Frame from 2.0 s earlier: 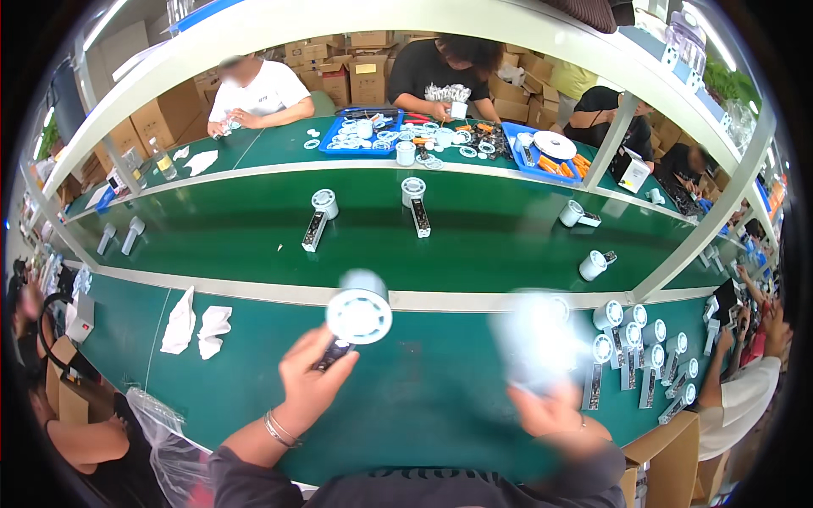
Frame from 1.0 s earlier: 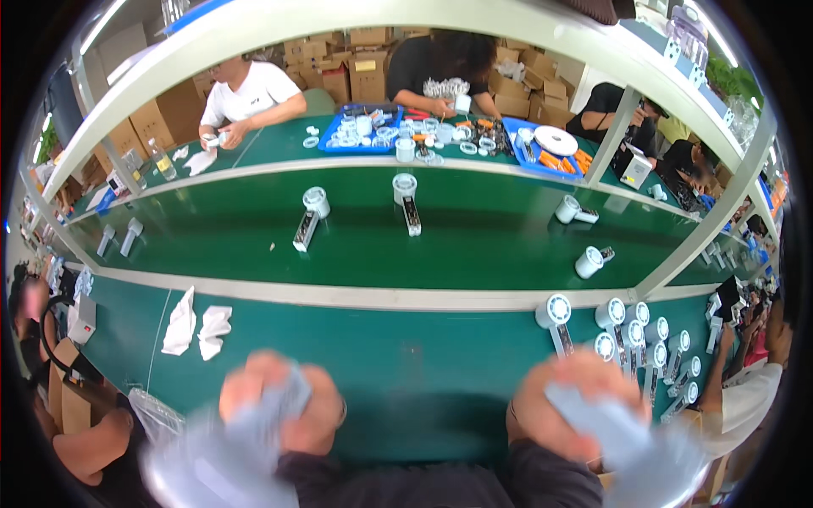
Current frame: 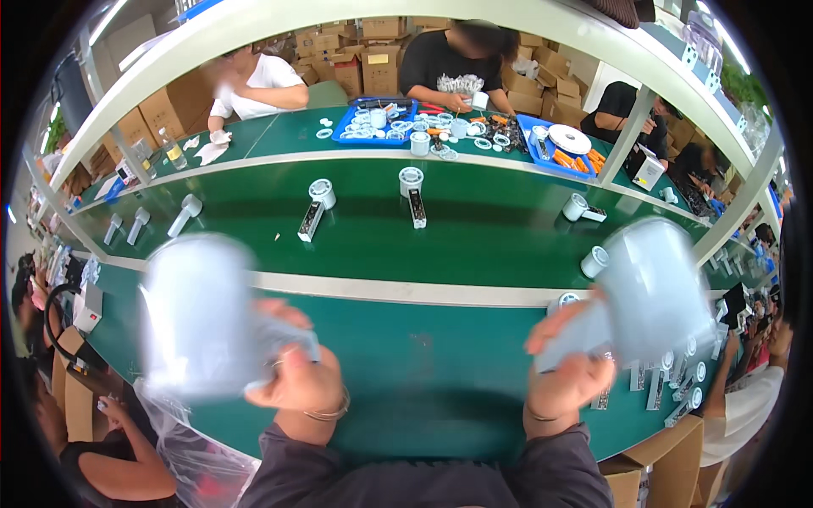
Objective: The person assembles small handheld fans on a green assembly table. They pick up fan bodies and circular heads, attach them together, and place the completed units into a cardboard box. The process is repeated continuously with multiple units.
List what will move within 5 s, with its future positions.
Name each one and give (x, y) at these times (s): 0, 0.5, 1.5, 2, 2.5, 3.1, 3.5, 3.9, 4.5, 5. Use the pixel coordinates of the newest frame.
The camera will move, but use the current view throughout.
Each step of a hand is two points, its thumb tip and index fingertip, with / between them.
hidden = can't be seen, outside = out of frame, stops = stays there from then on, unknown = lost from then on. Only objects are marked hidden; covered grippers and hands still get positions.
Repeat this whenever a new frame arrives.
light blue handheld fan: (218, 324) (216, 464) (193, 446) (345, 224) (304, 192) (300, 208) stops
light blue handheld fan: (635, 302) (659, 460) (676, 387) (561, 225) (444, 181) (407, 202) stops
light blue handheld fan: (565, 306) (565, 306) (565, 306) (565, 306) (565, 306) (556, 316) (554, 319) (450, 299) (415, 321) (405, 323)
light blue handheld fan: (593, 263) (593, 263) (593, 263) (593, 263) (593, 263) (593, 263) (593, 263) (597, 248) (576, 264) (561, 307)
left hand: (278, 372)/(235, 339) (287, 388)/(256, 384) (268, 410)/(231, 355) (339, 270)/(327, 234) (333, 212)/(318, 199) (314, 213)/(299, 201) (463, 331)/(464, 324) (431, 318)/(435, 317) (391, 335)/(401, 333) (385, 339)/(395, 336)
right hand: (588, 413)/(610, 353) (618, 447)/(653, 379) (615, 403)/(626, 310) (544, 272)/(527, 236) (443, 210)/(446, 209) (475, 242)/(491, 248) (540, 349)/(551, 344) (543, 260)/(541, 253) (571, 283)/(577, 283) (557, 261)/(570, 259)

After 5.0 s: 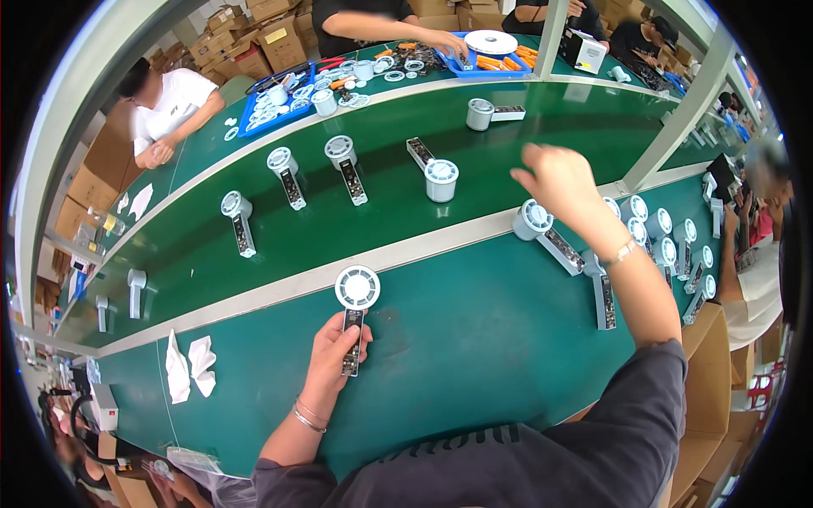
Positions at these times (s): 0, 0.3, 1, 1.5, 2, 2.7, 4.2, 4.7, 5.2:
light blue handheld fan: (356, 310) (348, 309) (336, 288) (339, 290) (342, 292) (348, 290) (358, 283) (357, 280) (403, 293)
light blue handheld fan: (434, 171) (433, 174) (419, 250) (399, 266) (636, 374) (497, 320) hidden hidden (483, 254)
left hand: (353, 325)/(365, 315) (351, 325)/(363, 311) (349, 300)/(358, 286) (351, 302)/(359, 287) (365, 304)/(364, 292) (365, 304)/(362, 295) (371, 293)/(374, 280) (370, 294)/(373, 280) (405, 314)/(396, 304)
right hand: (516, 178)/(532, 171) (443, 152)/(417, 141) (418, 267)/(426, 262) (413, 280)/(403, 266) (540, 352)/(537, 310) (496, 365)/(495, 335) (586, 322)/(572, 296) (533, 335)/(514, 282) (501, 263)/(489, 197)

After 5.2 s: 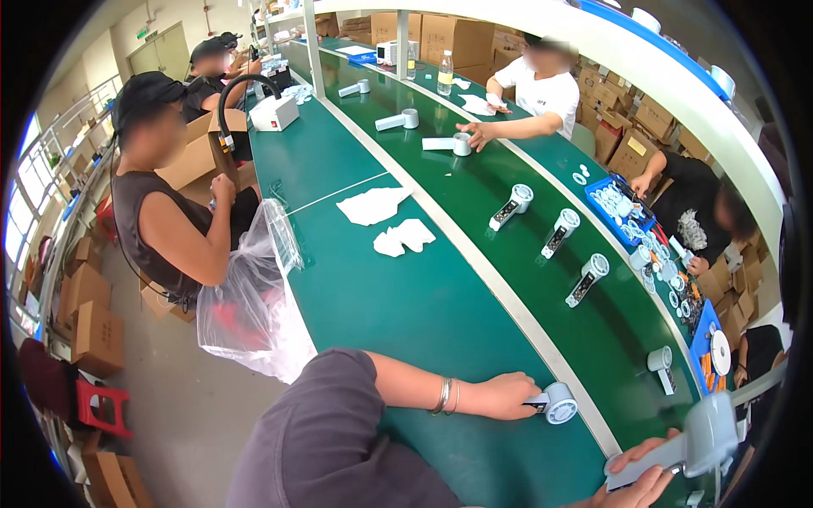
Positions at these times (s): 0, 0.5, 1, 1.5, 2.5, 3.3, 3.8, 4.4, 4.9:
light blue handheld fan: (550, 404) (540, 390) stops
light blue handheld fan: (686, 447) (595, 408) (627, 431) (629, 443) (521, 496) hidden outside (688, 495) hidden
left hand: (531, 412)/(532, 400) (602, 395)/(604, 385) (622, 468)/(636, 395) (614, 494)/(646, 404) (545, 316)/(548, 317) (530, 351)/(527, 348) stops
right hand: (659, 459)/(677, 434) (570, 431)/(595, 410) (656, 455)/(665, 402) (663, 456)/(669, 414) outside outside outside (636, 500)/(657, 483) outside/(645, 501)

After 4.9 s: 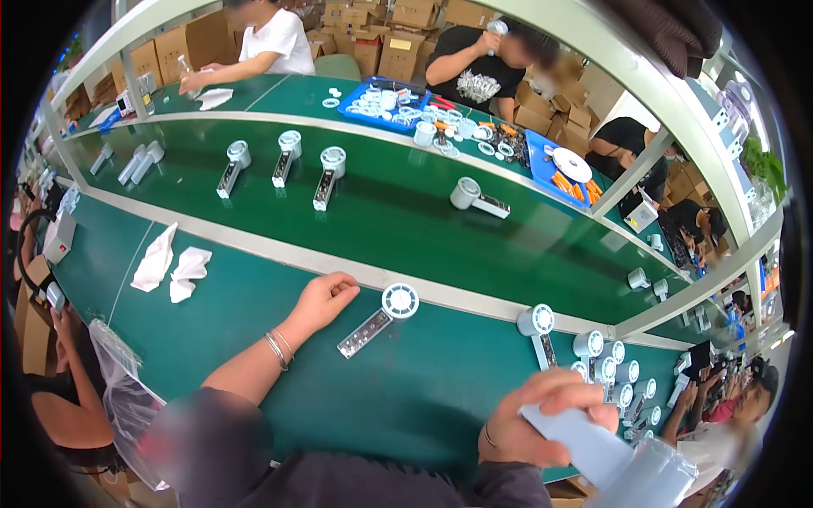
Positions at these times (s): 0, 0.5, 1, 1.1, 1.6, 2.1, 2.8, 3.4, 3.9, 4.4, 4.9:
light blue handheld fan: (385, 316) (385, 316) (385, 316) (385, 316) (387, 312) (388, 312) (363, 270) (376, 284) (366, 281) stops
light blue handheld fan: (622, 467) (580, 282) (493, 213) (483, 210) (392, 169) (334, 179) stops
light blue handheld fan: (475, 197) (475, 197) (475, 197) (475, 197) (475, 197) (461, 191) (431, 228) (413, 290) stops
left hand: (354, 290)/(353, 285) (355, 290)/(353, 286) (355, 290)/(354, 284) (355, 290)/(354, 284) (374, 318)/(365, 300) (381, 336)/(374, 314) (373, 286)/(368, 278) (380, 299)/(379, 285) (375, 297)/(373, 283) stops
right hand: (581, 409)/(573, 362) (515, 324)/(525, 298) (480, 258)/(460, 257) (472, 256)/(454, 257) (386, 196)/(390, 211) (446, 178)/(451, 171) (441, 231)/(444, 239) (428, 302)/(426, 288) (427, 307)/(428, 290) (421, 312)/(425, 294) (421, 311)/(424, 293)

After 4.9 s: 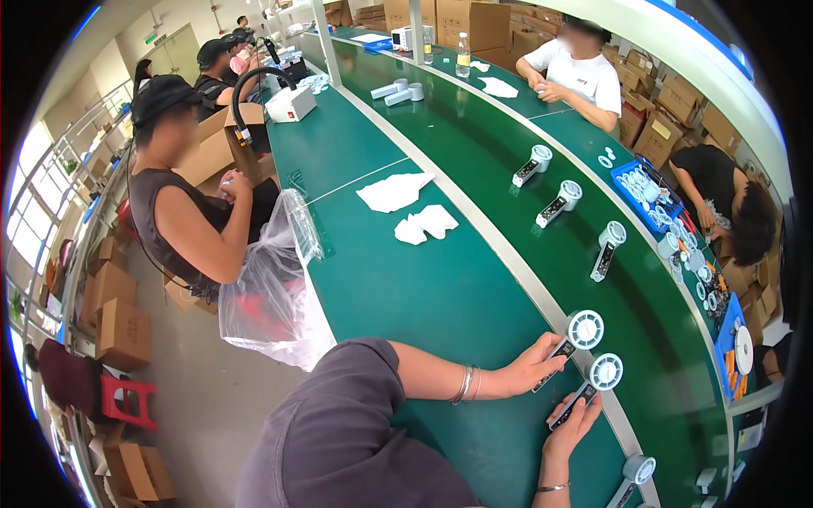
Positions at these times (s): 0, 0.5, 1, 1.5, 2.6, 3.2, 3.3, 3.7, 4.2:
light blue handheld fan: (594, 384) (606, 379) (610, 381) (618, 385) (621, 384) stops

